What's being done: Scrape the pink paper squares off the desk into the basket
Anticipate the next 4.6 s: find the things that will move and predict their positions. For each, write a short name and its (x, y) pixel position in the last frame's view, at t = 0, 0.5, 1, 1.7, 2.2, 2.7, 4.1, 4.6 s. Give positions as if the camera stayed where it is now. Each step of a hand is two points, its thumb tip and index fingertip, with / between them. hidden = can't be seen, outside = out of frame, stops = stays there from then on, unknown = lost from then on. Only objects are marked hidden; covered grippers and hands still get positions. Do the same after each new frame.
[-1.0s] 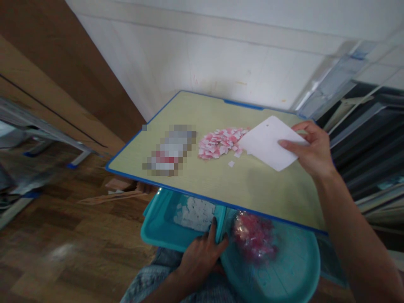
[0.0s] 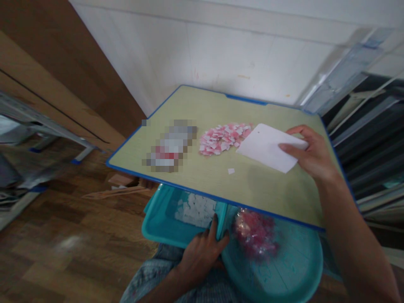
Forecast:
white plastic scraper: (271, 147) (270, 147) (260, 157) (248, 169) (243, 171) (237, 178) (248, 157) (247, 165)
pale pink paper square: (231, 171) (231, 171) (231, 172) (218, 185) (213, 190) (209, 201) hidden hidden
pale pink paper square: hidden hidden hidden hidden hidden hidden (221, 161) (215, 180)
right hand: (279, 147)/(281, 139) (277, 146)/(277, 140) (267, 156)/(266, 150) (256, 163)/(254, 161) (250, 166)/(248, 163) (243, 174)/(241, 170) (256, 158)/(250, 156) (255, 165)/(250, 163)

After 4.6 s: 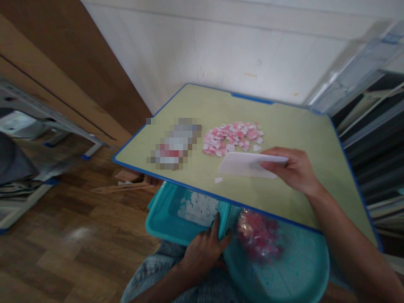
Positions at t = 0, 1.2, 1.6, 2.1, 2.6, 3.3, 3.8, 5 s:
white plastic scraper: (252, 165) (243, 178) (253, 155) (260, 170) (244, 161) (253, 156) (261, 172) (296, 138)
right hand: (260, 166)/(255, 163) (253, 173)/(249, 170) (261, 157)/(256, 154) (269, 169)/(257, 167) (256, 163)/(242, 161) (267, 160)/(253, 156) (280, 168)/(266, 174) (305, 141)/(308, 133)

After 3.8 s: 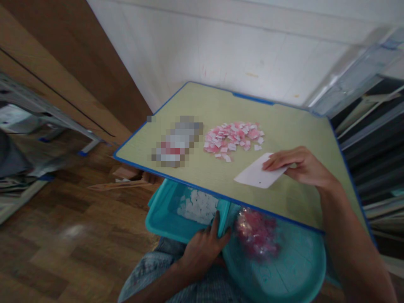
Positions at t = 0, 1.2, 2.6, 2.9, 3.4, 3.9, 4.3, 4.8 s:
white plastic scraper: (262, 171) (296, 139) (279, 175) (253, 179) (257, 182) (251, 177) (246, 184) (287, 142)
pale pink paper square: (258, 147) (258, 147) (242, 189) (233, 189) (220, 191) (217, 188) (213, 194) hidden
right hand: (280, 168)/(267, 173) (305, 142)/(308, 134) (284, 169)/(278, 166) (262, 172)/(254, 167) (261, 172)/(254, 168) (256, 168)/(252, 166) (252, 175)/(247, 173) (295, 142)/(296, 137)

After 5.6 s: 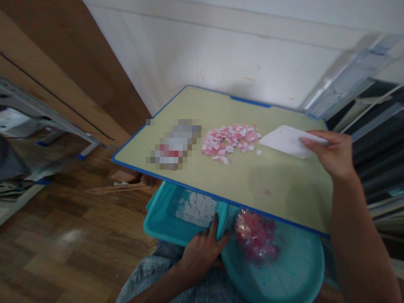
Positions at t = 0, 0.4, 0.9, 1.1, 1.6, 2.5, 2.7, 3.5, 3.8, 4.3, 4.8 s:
white plastic scraper: (292, 141) (286, 148) (289, 157) (277, 161) (260, 170) (245, 181) (269, 148) (285, 147) (286, 156) (267, 164) (266, 159)
pale pink paper square: (259, 152) (257, 161) (256, 163) (245, 170) (223, 186) hidden hidden hidden hidden hidden hidden
small clump of pale paper squares: hidden hidden hidden hidden hidden hidden hidden (253, 158) (253, 165) (237, 173) (230, 165)
right hand: (300, 142)/(299, 138) (296, 146)/(294, 143) (296, 152)/(295, 150) (283, 158)/(282, 158) (264, 160)/(262, 160) (251, 172)/(248, 171) (277, 150)/(274, 146) (295, 147)/(293, 143) (295, 155)/(294, 153) (278, 166)/(272, 165) (273, 165)/(264, 162)

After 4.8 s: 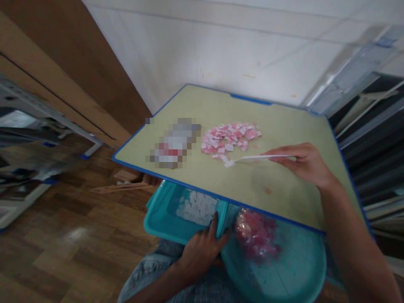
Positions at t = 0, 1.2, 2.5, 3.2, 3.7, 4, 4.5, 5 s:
white plastic scraper: (265, 157) (269, 170) (261, 179) (243, 187) (239, 173) (232, 184) (280, 140) (287, 140)
small clump of pale paper squares: (229, 163) (232, 170) (223, 191) (211, 186) (209, 186) (206, 197) hidden hidden
right hand: (272, 163)/(264, 160) (278, 174)/(268, 170) (268, 183)/(258, 180) (258, 188)/(245, 187) (245, 167)/(239, 162) (239, 178)/(232, 174) (289, 143)/(286, 139) (297, 143)/(295, 138)

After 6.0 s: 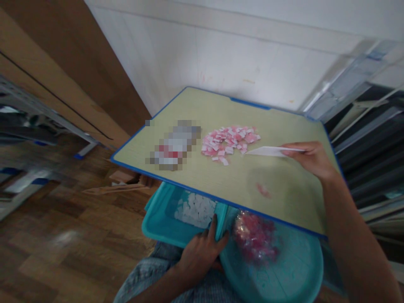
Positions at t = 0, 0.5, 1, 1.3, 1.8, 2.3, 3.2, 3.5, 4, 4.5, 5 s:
white plastic scraper: (276, 151) (265, 152) (265, 160) (257, 166) (255, 173) (251, 164) (267, 188) (273, 176) (278, 183) (249, 179) (292, 160)
pale pink paper square: (224, 162) (224, 162) (224, 162) (223, 167) (222, 175) (223, 166) (224, 162) stops
right hand: (283, 153)/(279, 150) (271, 156)/(265, 153) (275, 163)/(267, 159) (269, 167)/(260, 165) (270, 173)/(260, 171) (264, 168)/(253, 165) (284, 183)/(280, 193) (293, 176)/(289, 179) (301, 181)/(294, 182) (268, 178)/(262, 184) (303, 157)/(296, 151)

